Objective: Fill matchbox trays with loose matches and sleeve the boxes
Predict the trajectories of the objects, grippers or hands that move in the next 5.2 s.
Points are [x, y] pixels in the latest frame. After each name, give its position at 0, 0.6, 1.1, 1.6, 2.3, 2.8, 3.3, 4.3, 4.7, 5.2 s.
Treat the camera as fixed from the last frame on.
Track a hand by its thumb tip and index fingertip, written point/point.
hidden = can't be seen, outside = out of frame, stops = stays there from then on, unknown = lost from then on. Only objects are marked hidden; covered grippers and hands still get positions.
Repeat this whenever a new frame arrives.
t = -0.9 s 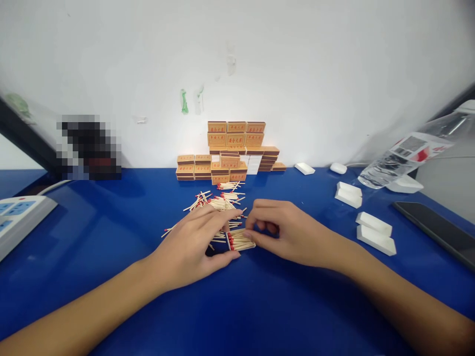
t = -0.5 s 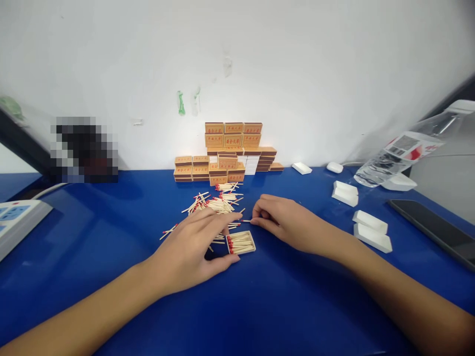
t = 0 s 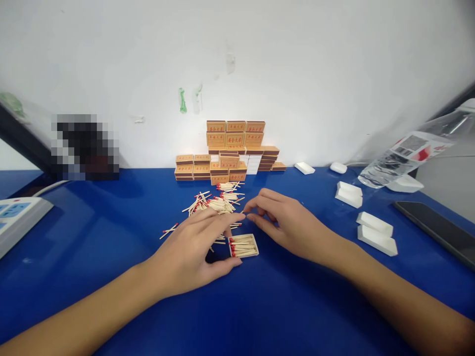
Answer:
white matchbox tray: [243, 246] [241, 240] [241, 248] [244, 247] [242, 239] [242, 240] [242, 244] [246, 248] [247, 248] [239, 236]
red-tipped match: [241, 214] [243, 219] [241, 243] hidden hidden hidden hidden hidden hidden hidden
red-tipped match: hidden hidden hidden hidden [247, 213] [240, 231] [241, 239] hidden hidden hidden
left hand: [237, 258]/[246, 218] [234, 250]/[241, 212] [238, 255]/[247, 220] [237, 257]/[248, 218] [235, 247]/[241, 211] [235, 250]/[239, 208] [236, 253]/[242, 211] [237, 258]/[247, 216] [239, 260]/[248, 217] [233, 245]/[236, 205]
right hand: [252, 217]/[246, 216] [253, 219]/[254, 223] [244, 242]/[245, 248] [249, 231]/[249, 234] [259, 210]/[260, 217] [251, 232]/[250, 235] [248, 242]/[247, 250] [250, 215]/[245, 215] [246, 213]/[246, 218] [257, 214]/[259, 220]

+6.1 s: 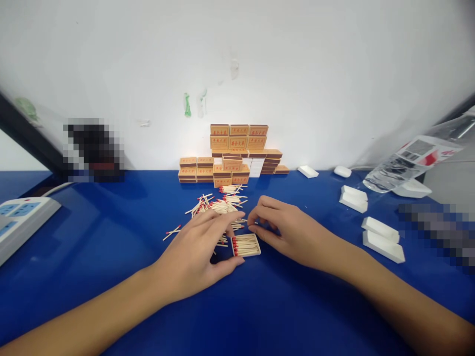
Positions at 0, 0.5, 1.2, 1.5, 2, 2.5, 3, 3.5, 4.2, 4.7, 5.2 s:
red-tipped match: hidden [248, 217] [243, 236] [242, 235] hidden hidden hidden hidden hidden hidden hidden
red-tipped match: hidden hidden hidden hidden hidden [240, 228] [254, 224] [255, 221] [242, 240] hidden hidden
left hand: [239, 255]/[246, 213] [237, 250]/[242, 211] [239, 254]/[243, 214] [239, 255]/[244, 214] [238, 254]/[245, 213] [241, 260]/[249, 219] [240, 261]/[252, 223] [239, 253]/[246, 217] stops
right hand: [256, 226]/[252, 230] [258, 217]/[261, 221] [251, 239]/[250, 242] [251, 234]/[253, 238] [254, 226]/[249, 229] [245, 227]/[249, 228] [263, 219]/[250, 222] [261, 220]/[265, 226] [250, 242]/[252, 247] [252, 242]/[255, 247] [250, 241]/[248, 246]

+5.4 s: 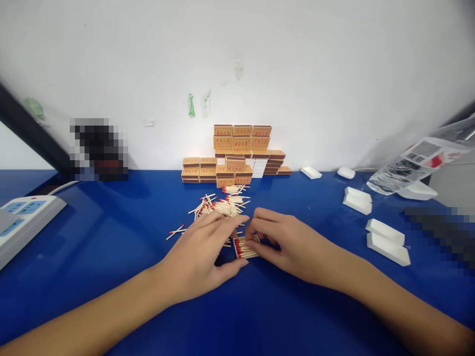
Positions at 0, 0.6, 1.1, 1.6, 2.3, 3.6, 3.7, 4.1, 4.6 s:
white matchbox tray: [247, 247] [248, 249] [249, 248] [248, 248] [251, 247] [263, 213] stops
orange matchbox sleeve: [284, 170] [284, 170] [284, 170] [284, 170] [235, 215] [236, 213] stops
left hand: [245, 259]/[249, 221] [244, 259]/[250, 221] [243, 260]/[251, 221] [245, 261]/[249, 219] [235, 229]/[235, 202] [228, 225]/[233, 199] [228, 224]/[232, 198] stops
right hand: [253, 241]/[251, 246] [251, 242]/[252, 246] [259, 222]/[260, 226] [287, 167]/[290, 168] [242, 207]/[248, 224] [268, 223]/[261, 206] [266, 222]/[261, 205] [266, 220]/[262, 204] [268, 218]/[264, 203]

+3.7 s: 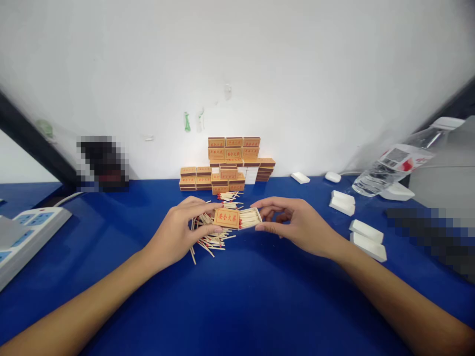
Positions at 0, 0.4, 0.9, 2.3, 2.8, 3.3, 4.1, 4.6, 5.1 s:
orange matchbox sleeve: [226, 218] [226, 216] [225, 216] [195, 176] [188, 172] stops
white matchbox tray: [300, 178] [300, 178] [300, 178] [300, 178] [300, 178] [300, 177] [242, 261] [242, 259] [239, 245]
small bunch of red-tipped matches: hidden hidden hidden hidden hidden hidden hidden [218, 211] [230, 205]
left hand: [221, 228]/[224, 205] [221, 228]/[222, 204] [223, 227]/[222, 206] [192, 181]/[192, 171] [196, 178]/[197, 181] [213, 217]/[209, 220] [244, 277]/[237, 250] [236, 271]/[224, 259] [235, 256]/[228, 242]
right hand: [255, 226]/[251, 210] [254, 224]/[252, 209] [256, 221]/[253, 208] [255, 217]/[249, 212] [263, 206]/[259, 211] [303, 175]/[310, 178] [235, 239]/[235, 232] [223, 213]/[225, 213] [233, 210]/[237, 211]

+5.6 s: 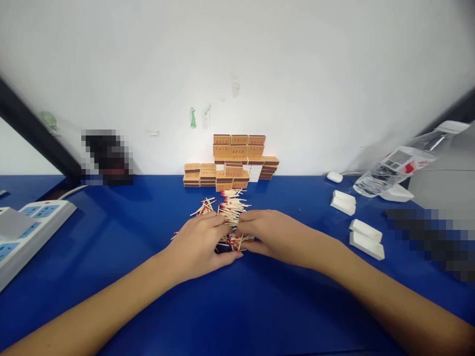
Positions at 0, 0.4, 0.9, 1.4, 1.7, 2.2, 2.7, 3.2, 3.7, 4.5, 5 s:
white matchbox tray: [240, 241] [243, 240] [244, 239] [241, 242] [240, 246] [243, 247] [241, 250] [245, 249] [243, 250] [245, 249] [240, 252]
small bunch of red-tipped matches: [237, 240] [241, 239] [241, 238] [237, 241] [237, 247] [240, 247] [239, 251] [243, 249] stops
left hand: [240, 252]/[234, 237] [240, 251]/[231, 240] [240, 249]/[232, 238] [240, 249]/[232, 242] [240, 252]/[232, 245] [240, 255]/[234, 246] [238, 256]/[232, 248] [242, 258]/[233, 248] [242, 259]/[235, 247] [242, 262]/[232, 247] [241, 263]/[230, 248]
right hand: [241, 245]/[240, 246] [253, 238]/[249, 240] [252, 238]/[252, 244] [240, 244]/[240, 246] [239, 251]/[237, 254] [245, 245]/[244, 248] [244, 256]/[245, 260] [250, 247]/[250, 252] [241, 244]/[243, 241] [244, 223]/[245, 224] [232, 203]/[232, 200]

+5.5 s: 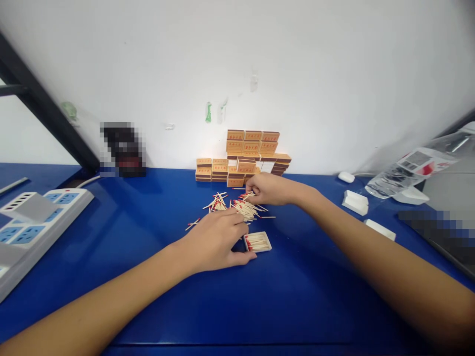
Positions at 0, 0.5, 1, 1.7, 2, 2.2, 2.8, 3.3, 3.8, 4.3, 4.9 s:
small bunch of red-tipped matches: [248, 195] [265, 207] [259, 235] [259, 234] [259, 236] [260, 235] [260, 233] [255, 236] [257, 237] [257, 235] [258, 232]
left hand: [255, 255]/[243, 241] [253, 249]/[241, 238] [254, 248]/[239, 239] [254, 248]/[252, 233] [254, 249]/[251, 233] [254, 249]/[248, 236] [254, 246]/[245, 235] [253, 245]/[249, 234] [254, 245]/[248, 233] [254, 247]/[246, 235] [252, 246]/[242, 236]
right hand: [251, 200]/[256, 200] [262, 212]/[275, 214] [263, 239]/[269, 240] [263, 236]/[262, 242] [263, 226]/[259, 230] [264, 227]/[266, 234] [266, 234]/[273, 240] [254, 238]/[259, 241] [258, 231]/[259, 237] [259, 230]/[262, 235] [265, 230]/[270, 235]

